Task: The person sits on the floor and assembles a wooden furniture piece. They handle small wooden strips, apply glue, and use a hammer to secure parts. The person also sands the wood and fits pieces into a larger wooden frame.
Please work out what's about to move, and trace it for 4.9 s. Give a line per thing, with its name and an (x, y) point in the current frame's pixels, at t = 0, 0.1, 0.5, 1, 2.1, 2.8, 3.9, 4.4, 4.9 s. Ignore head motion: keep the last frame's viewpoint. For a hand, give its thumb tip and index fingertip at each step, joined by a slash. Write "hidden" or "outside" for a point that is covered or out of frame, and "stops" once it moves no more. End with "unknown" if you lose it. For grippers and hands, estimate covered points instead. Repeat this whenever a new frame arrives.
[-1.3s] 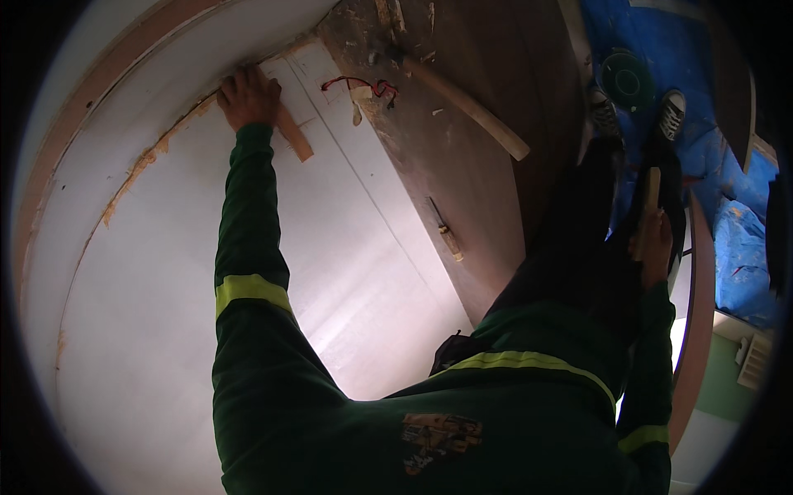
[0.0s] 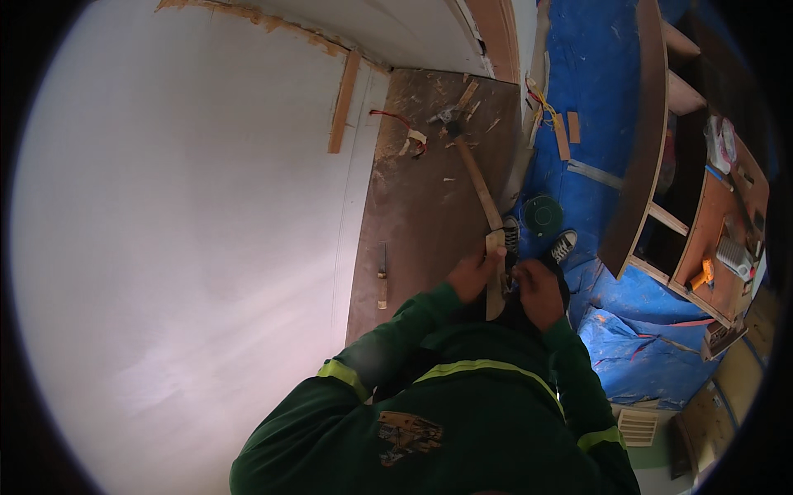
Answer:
claw hammer with wooden handle: (472, 168) (472, 168) (472, 168) (472, 163) (394, 138) (388, 113) (455, 210) (472, 223) (462, 230)
small wooden hand plane: (496, 275) (481, 269) (411, 248) (400, 238) (389, 213) stops
left hand: (500, 250)/(492, 243) (484, 253)/(475, 239) (419, 234)/(409, 217) (398, 225)/(399, 208) (339, 110)/(367, 102) (347, 114)/(362, 108) (327, 130)/(347, 130) (318, 133)/(347, 135) (434, 226)/(428, 237)
right hand: (522, 270)/(522, 269) (531, 265)/(532, 264) (547, 244)/(569, 227) (480, 211)/(488, 203) (384, 143)/(386, 152) (378, 114)/(382, 124) (446, 241)/(449, 241) (462, 269)/(466, 263) (467, 274)/(464, 269)

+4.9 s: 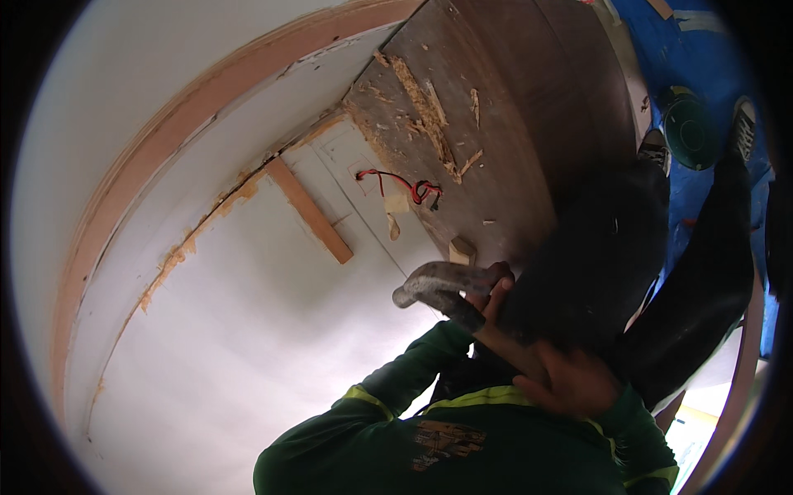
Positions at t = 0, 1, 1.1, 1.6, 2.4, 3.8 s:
claw hammer with wooden handle: (496, 339) (515, 318) (520, 313) (436, 320) (401, 293) (517, 332)
left hand: (507, 280)/(511, 289) (518, 265)/(514, 277) (520, 264)/(517, 274) (520, 234)/(527, 237) (521, 253)/(532, 252) (352, 233)/(373, 210)
right hand: (520, 386)/(534, 361) (524, 381)/(537, 353) (524, 377)/(538, 351) (444, 354)/(460, 348) (405, 311)/(428, 313) (513, 345)/(523, 346)

